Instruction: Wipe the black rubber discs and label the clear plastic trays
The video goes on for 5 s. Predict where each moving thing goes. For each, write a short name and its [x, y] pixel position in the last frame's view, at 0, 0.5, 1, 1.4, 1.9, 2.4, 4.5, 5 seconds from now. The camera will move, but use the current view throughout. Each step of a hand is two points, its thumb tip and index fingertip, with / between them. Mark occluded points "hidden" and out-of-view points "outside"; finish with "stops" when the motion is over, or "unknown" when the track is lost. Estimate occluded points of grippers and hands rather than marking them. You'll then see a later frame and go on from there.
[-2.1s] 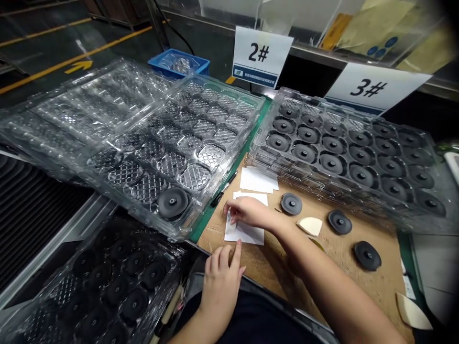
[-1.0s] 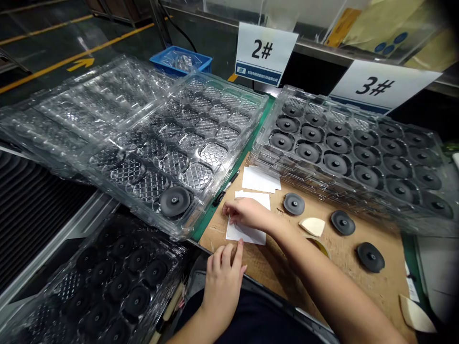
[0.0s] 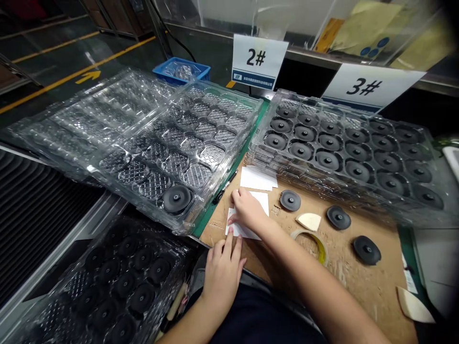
tape roll with yellow core: [309, 248] [309, 248] [305, 250] [299, 243] [300, 243] [307, 246] hidden hidden
white paper label: [242, 226] [242, 226] [242, 226] [246, 217] [239, 210] [250, 203] stops
left hand: [241, 258]/[241, 237] [242, 256]/[242, 239] [242, 254]/[247, 237] [247, 233]/[249, 217] [243, 225]/[238, 208] [251, 221]/[250, 204] unknown
right hand: [229, 222]/[231, 203] [229, 202]/[231, 199] [321, 257]/[310, 250] [296, 259]/[298, 246] [298, 254]/[298, 244] [305, 260]/[304, 252] [448, 237]/[452, 211] outside

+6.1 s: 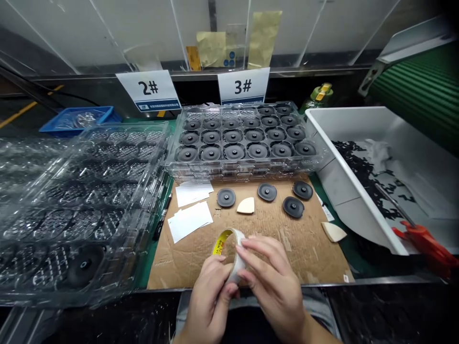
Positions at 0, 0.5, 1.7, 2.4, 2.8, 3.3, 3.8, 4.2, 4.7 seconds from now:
tape roll with yellow core: [229, 252] [226, 252] [203, 252] [275, 244] stops
short strip of tape: hidden [244, 257] hidden [261, 261] [207, 241] [202, 232] [205, 234] [206, 234] hidden
left hand: [235, 287]/[242, 292] [234, 268]/[238, 268] [206, 261]/[213, 276] [240, 250]/[243, 234] [196, 254]/[201, 238] [194, 254]/[199, 240] [199, 255]/[201, 236] stops
right hand: [247, 271]/[239, 252] [258, 256]/[250, 256] unknown

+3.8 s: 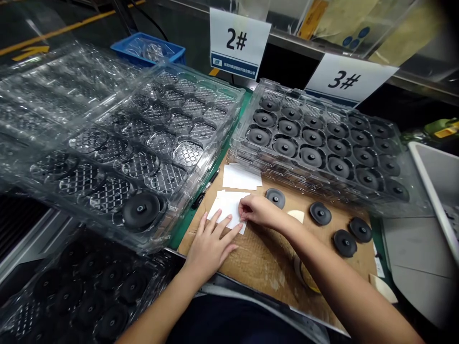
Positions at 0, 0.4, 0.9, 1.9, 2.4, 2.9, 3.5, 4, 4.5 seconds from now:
right hand: [242, 218]/[243, 217] [242, 218]/[237, 200] [240, 196]/[241, 189] unknown

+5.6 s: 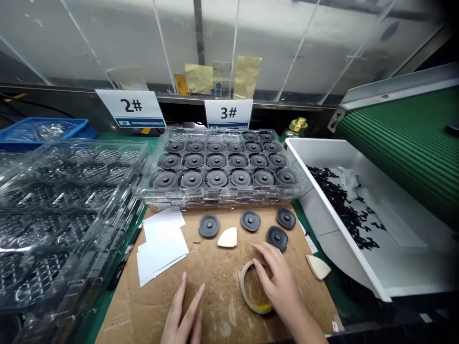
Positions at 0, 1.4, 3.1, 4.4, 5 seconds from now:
black rubber disc: [209, 226] [208, 229] outside [229, 334] [211, 309]
left hand: [195, 314]/[204, 288] [173, 268]/[176, 249] outside/[237, 297] outside/[201, 283] [190, 305]/[207, 273]
right hand: [258, 262]/[252, 247] [209, 239]/[209, 213] outside/[210, 340] outside/[263, 325] outside/[250, 335]

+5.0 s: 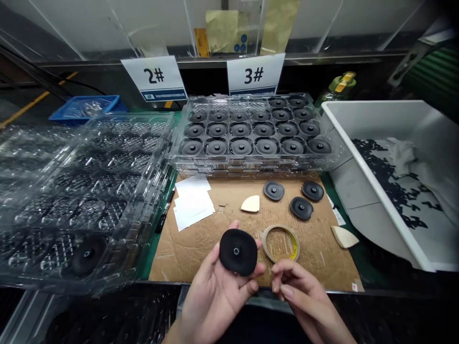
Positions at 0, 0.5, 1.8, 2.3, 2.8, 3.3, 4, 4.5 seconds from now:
black rubber disc: [238, 251] [243, 258] [240, 258] [243, 268] [260, 275] hidden hidden hidden
left hand: [222, 243]/[234, 225] [223, 249]/[231, 229] [219, 256]/[229, 233] [228, 286]/[230, 243] [262, 314]/[236, 263] unknown
right hand: [284, 285]/[273, 272] [277, 275]/[271, 267] [268, 271]/[263, 266] [267, 269]/[262, 264] [284, 260]/[260, 262] unknown

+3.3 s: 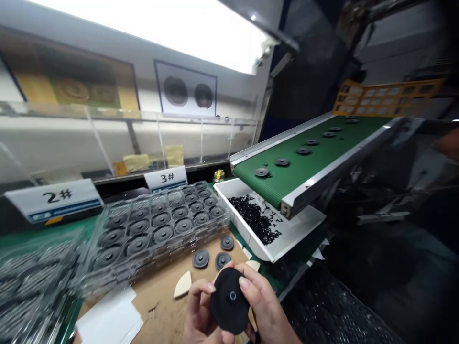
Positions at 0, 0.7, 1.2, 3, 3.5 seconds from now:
black rubber disc: [231, 299] [387, 230] [390, 227] hidden hidden
left hand: [230, 334]/[209, 293] [411, 238]/[367, 215] [408, 230]/[375, 214] [368, 194]/[360, 190] [179, 322]/[181, 326]
right hand: [239, 275]/[224, 275] [391, 220]/[387, 239] [393, 222]/[389, 238] [361, 225]/[363, 235] [231, 297]/[228, 322]

